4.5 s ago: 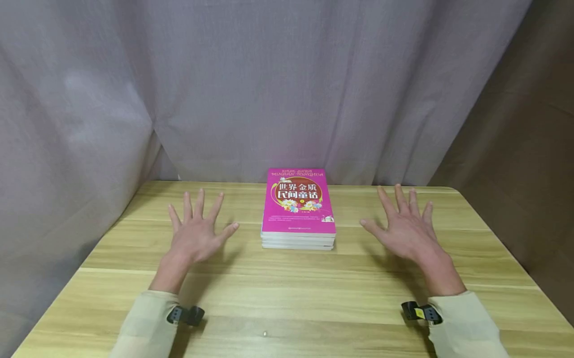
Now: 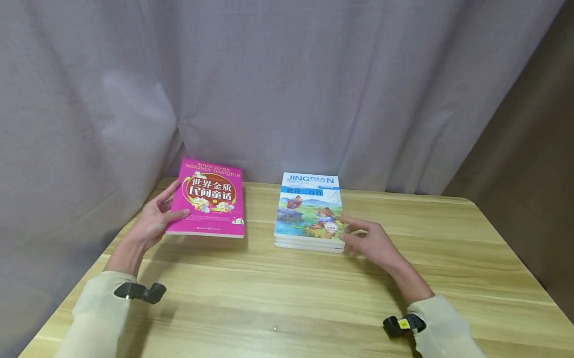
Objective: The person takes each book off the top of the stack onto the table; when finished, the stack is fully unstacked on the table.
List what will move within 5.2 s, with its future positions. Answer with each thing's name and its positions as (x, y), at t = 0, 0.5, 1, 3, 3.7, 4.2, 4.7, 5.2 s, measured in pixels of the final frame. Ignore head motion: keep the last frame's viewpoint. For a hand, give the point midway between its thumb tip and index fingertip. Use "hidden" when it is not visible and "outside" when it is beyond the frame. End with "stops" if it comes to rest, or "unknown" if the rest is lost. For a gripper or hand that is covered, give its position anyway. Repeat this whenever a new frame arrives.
magenta fairy tale book: hidden (205, 207) (194, 211) hidden (178, 208) stops

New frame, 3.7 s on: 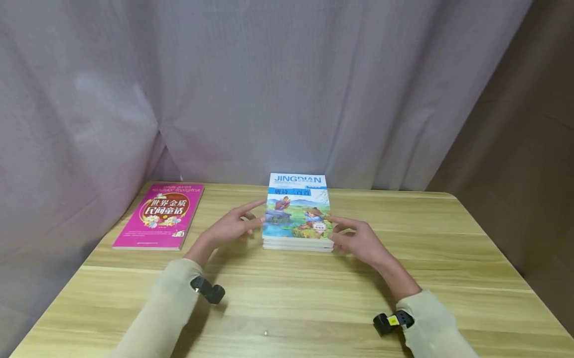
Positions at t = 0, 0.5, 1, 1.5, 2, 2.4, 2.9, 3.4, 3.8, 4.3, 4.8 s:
white and blue JINGDIAN book: (297, 208) (297, 208) (293, 209) (287, 210) (282, 211) (280, 213) (277, 214) (259, 203) (229, 196) (225, 209) (230, 215)
left hand: (275, 209) (292, 210) (287, 210) (280, 211) (270, 212) (265, 213) (262, 214) (242, 205) (214, 198) (210, 210) (216, 213)

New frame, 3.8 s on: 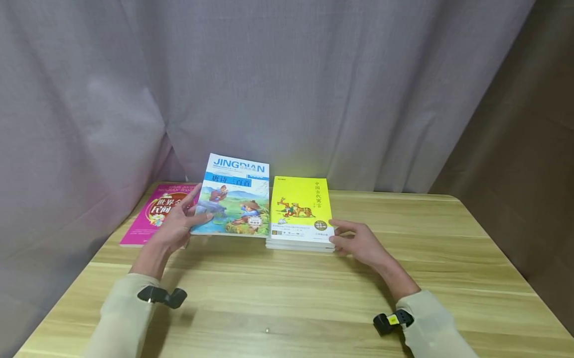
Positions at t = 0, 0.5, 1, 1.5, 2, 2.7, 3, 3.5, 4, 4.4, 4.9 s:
white and blue JINGDIAN book: (233, 196) (229, 209) (234, 214) stops
left hand: (219, 198) (214, 209) (220, 213) (224, 214) (224, 215) (240, 214) (261, 216) (278, 221) (280, 220) (282, 222) (284, 223)

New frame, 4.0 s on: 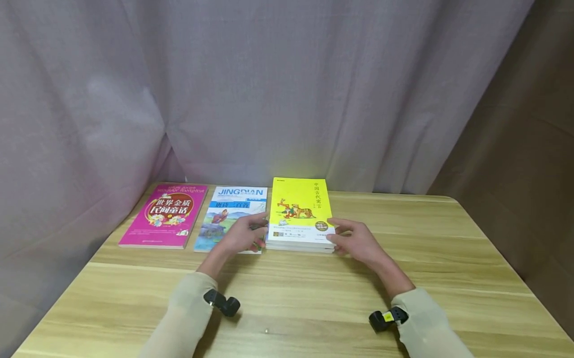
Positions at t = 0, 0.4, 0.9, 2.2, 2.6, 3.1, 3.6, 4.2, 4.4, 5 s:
yellow book with tiger: (300, 212) (302, 213) (309, 215) (318, 208) (349, 197) (377, 207) (372, 220) (369, 222) stops
right hand: (337, 228) (340, 229) (342, 231) (355, 218) (386, 209) (414, 217) (407, 227) (404, 233) stops

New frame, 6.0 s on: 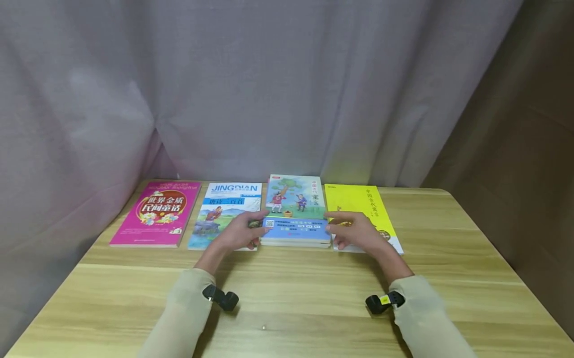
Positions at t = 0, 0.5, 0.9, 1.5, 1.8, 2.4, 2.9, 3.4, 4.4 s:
green and blue fables book: (295, 209) (296, 209) (297, 210) (303, 213) (307, 214) (308, 213) (322, 209) (355, 198) hidden
right hand: (334, 222) (327, 223) (327, 223) (336, 226) (338, 227) (338, 222) (357, 217) (390, 208) unknown

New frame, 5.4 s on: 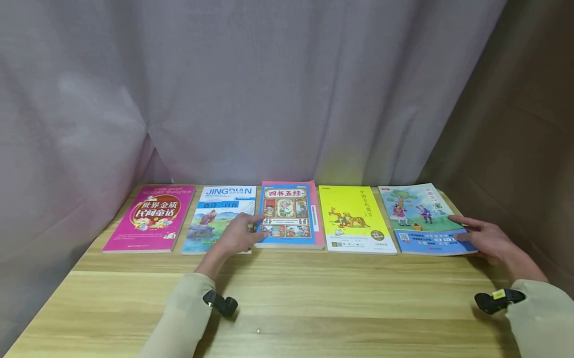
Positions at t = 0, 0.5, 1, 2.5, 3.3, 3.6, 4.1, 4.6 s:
blue-bordered comic book: (287, 214) (287, 214) (286, 213) (275, 220) (266, 228) (263, 228) (223, 222) (147, 240)
left hand: (278, 223) (280, 219) (282, 217) (268, 218) (259, 222) (255, 220) (216, 217) (132, 241)
right hand: (460, 224) (466, 226) (419, 203) (325, 227) stops

